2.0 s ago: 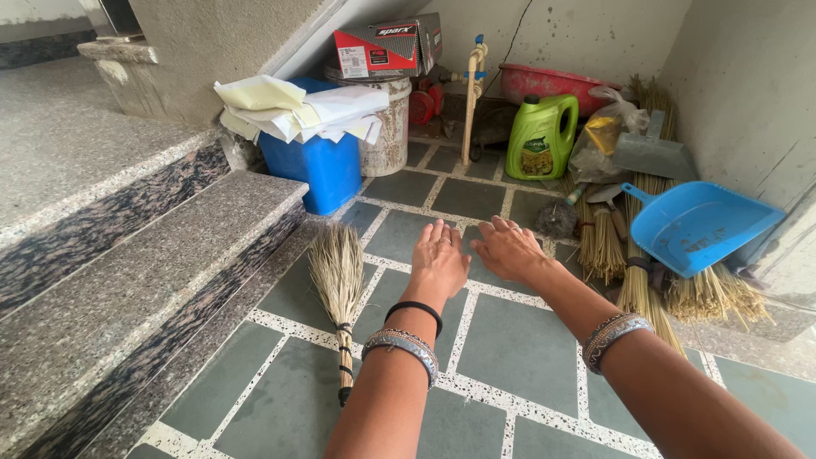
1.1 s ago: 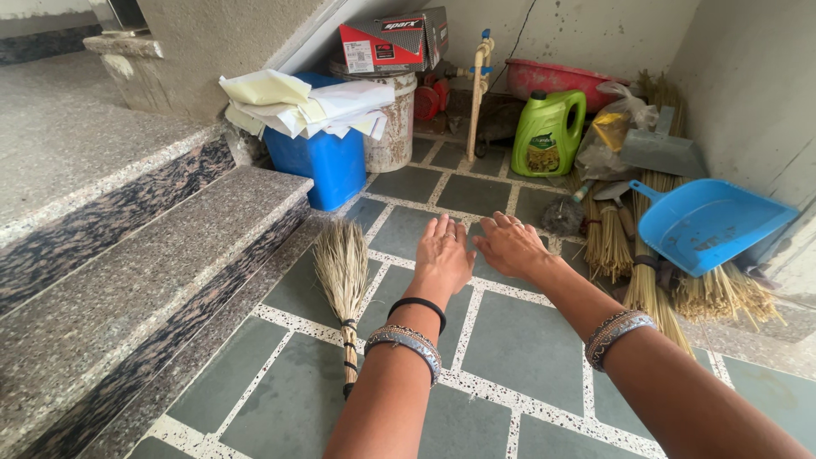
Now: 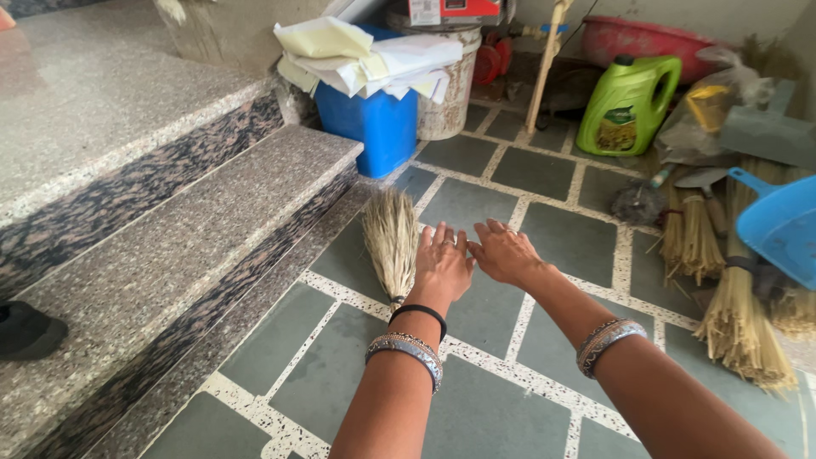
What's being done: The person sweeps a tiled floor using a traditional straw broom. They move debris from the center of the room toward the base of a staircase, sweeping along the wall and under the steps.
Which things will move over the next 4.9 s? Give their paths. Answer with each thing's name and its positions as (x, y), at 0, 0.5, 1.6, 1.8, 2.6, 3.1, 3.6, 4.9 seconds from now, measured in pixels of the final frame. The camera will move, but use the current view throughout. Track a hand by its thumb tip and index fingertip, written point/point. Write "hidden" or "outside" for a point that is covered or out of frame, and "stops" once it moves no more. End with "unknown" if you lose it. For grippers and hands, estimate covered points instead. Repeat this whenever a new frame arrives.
straw broom with black-striped handle: (398, 296) (398, 296) (441, 258) (491, 236) (659, 251) (660, 276) (659, 280) (621, 202)
left hand: (472, 257)/(461, 228) (427, 291)/(430, 267) (421, 308)/(427, 271) (454, 293)/(462, 257) (583, 277)/(592, 247) (598, 289)/(608, 257) (594, 302)/(603, 276) (547, 234)/(550, 206)
right hand: (471, 247)/(479, 233) (432, 287)/(439, 284) (454, 278)/(467, 274) (515, 253)/(517, 245) (668, 267)/(663, 258) (684, 291)/(671, 281) (688, 293)/(677, 294) (640, 218)/(629, 214)

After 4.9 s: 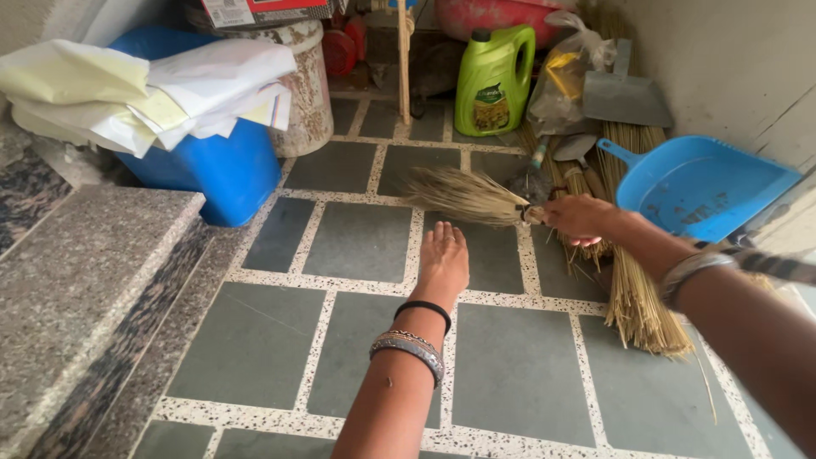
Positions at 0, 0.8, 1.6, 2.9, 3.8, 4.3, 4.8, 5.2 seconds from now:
straw broom with black-striped handle: (524, 213) (517, 208) (525, 143) (478, 172) (456, 148) (429, 154) (404, 167) (393, 199)
left hand: (456, 261)/(453, 226) (468, 246)/(458, 206) (461, 224)/(448, 187) (442, 216)/(422, 184) (417, 220)/(394, 190) (405, 225)/(383, 197) (401, 231)/(379, 202) (398, 231)/(375, 200)
right hand: (546, 223)/(535, 217) (541, 208)/(542, 215) (546, 146)/(545, 144) (494, 179)/(494, 179) (472, 154)/(476, 152) (448, 158)/(444, 154) (429, 170)/(420, 163) (420, 198)/(407, 193)

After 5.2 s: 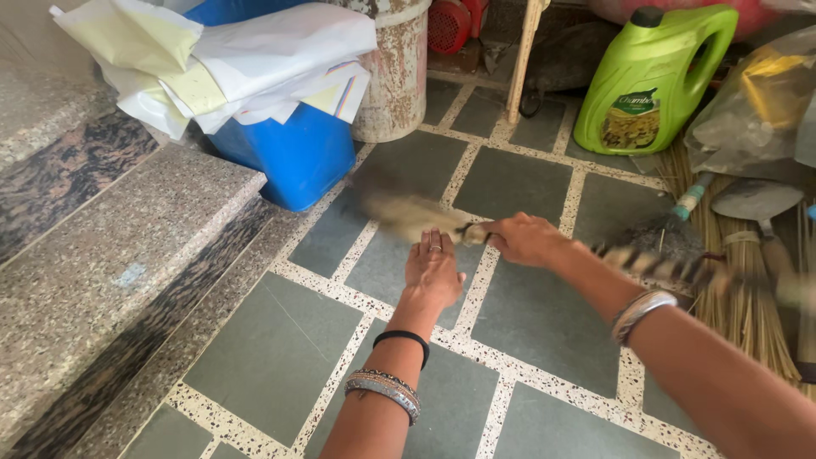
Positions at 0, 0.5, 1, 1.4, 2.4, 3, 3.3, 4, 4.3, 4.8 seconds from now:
straw broom with black-striped handle: (464, 231) (485, 233) (532, 240) (507, 229) (588, 312) (577, 326) (663, 316) (626, 344) (653, 305) (668, 366)
left hand: (462, 275)/(442, 228) (447, 279)/(429, 232) (443, 296)/(428, 242) (453, 310)/(441, 250) (475, 315)/(477, 257) (506, 334)/(505, 268) (540, 347)/(540, 284) (550, 347)/(553, 284) (597, 348)/(595, 280) (656, 374)/(634, 308)
right hand: (498, 240)/(483, 226) (506, 250)/(507, 246) (552, 254)/(544, 245) (540, 245)/(534, 228) (617, 325)/(616, 328) (620, 337)/(610, 332) (686, 336)/(686, 334) (655, 367)/(646, 359) (705, 344)/(690, 328) (699, 393)/(684, 373)

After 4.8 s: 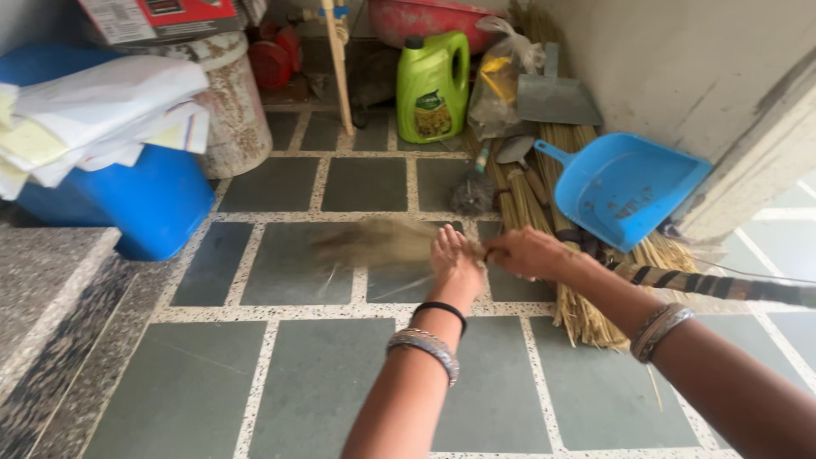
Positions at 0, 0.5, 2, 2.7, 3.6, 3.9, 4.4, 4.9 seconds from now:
straw broom with black-striped handle: (477, 250) (504, 272) (533, 296) (518, 335) (579, 318) (502, 344) (451, 354) (460, 338)
left hand: (482, 266)/(456, 228) (487, 289)/(461, 242) (501, 341)/(466, 286) (491, 394)/(454, 333) (491, 404)/(453, 350) (490, 408)/(450, 353) (418, 426)/(372, 374) (419, 428)/(374, 376)
right hand: (495, 257)/(488, 252) (536, 272)/(526, 271) (553, 301)/(551, 299) (549, 338)/(540, 330) (597, 333)/(588, 328) (557, 345)/(530, 341) (485, 358)/(476, 351) (483, 345)/(474, 338)

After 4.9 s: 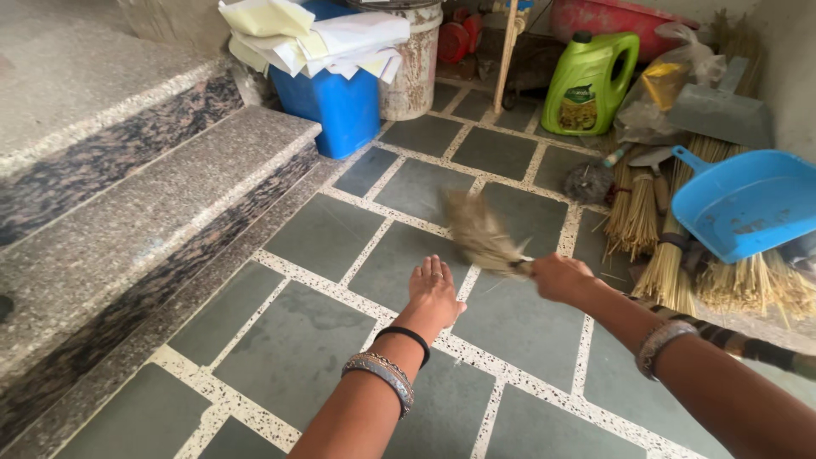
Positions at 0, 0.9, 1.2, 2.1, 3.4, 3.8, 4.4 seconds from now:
straw broom with black-striped handle: (518, 265) (469, 206) (440, 247) (416, 202) (402, 246) (424, 218) (511, 262)
left hand: (462, 304)/(442, 258) (434, 292)/(409, 250) (423, 292)/(399, 251) (386, 285)/(358, 248) (377, 278)/(347, 238) (391, 276)/(363, 232) (457, 302)/(432, 257)
right hand: (535, 275)/(529, 272) (496, 217)/(489, 206) (460, 252)/(451, 247) (436, 213)/(434, 204) (419, 254)/(413, 249) (445, 235)/(443, 229) (528, 276)/(525, 267)

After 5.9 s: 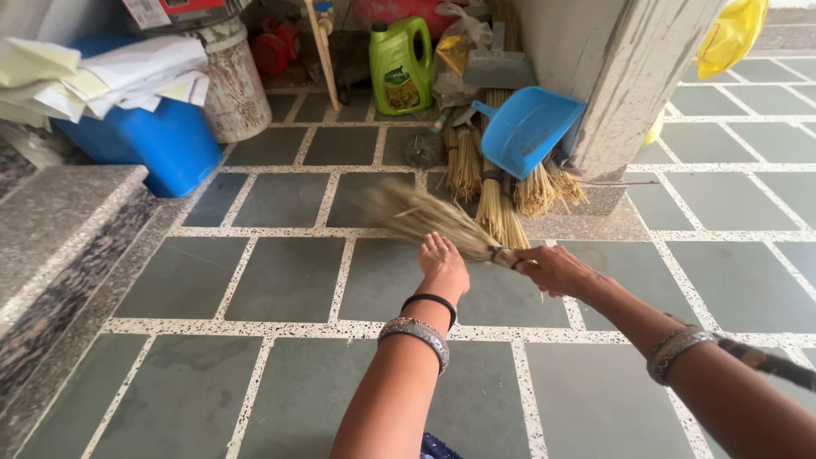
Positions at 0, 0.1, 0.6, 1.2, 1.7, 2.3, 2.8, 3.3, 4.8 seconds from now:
straw broom with black-striped handle: (496, 254) (516, 273) (488, 286) (498, 291) (483, 278) (471, 293) (423, 282) (361, 281) (454, 329)
left hand: (456, 288)/(442, 234) (462, 295)/(450, 241) (432, 343)/(421, 284) (445, 363)/(432, 302) (394, 357)/(383, 310) (377, 373)/(362, 323) (365, 393)/(329, 340) (317, 404)/(275, 354) (402, 384)/(365, 328)
right hand: (527, 270)/(517, 265) (539, 287)/(530, 284) (510, 294)/(505, 290) (519, 296)/(510, 297) (507, 294)/(499, 288) (491, 302)/(493, 306) (449, 291)/(446, 288) (393, 288)/(384, 274) (485, 329)/(484, 330)

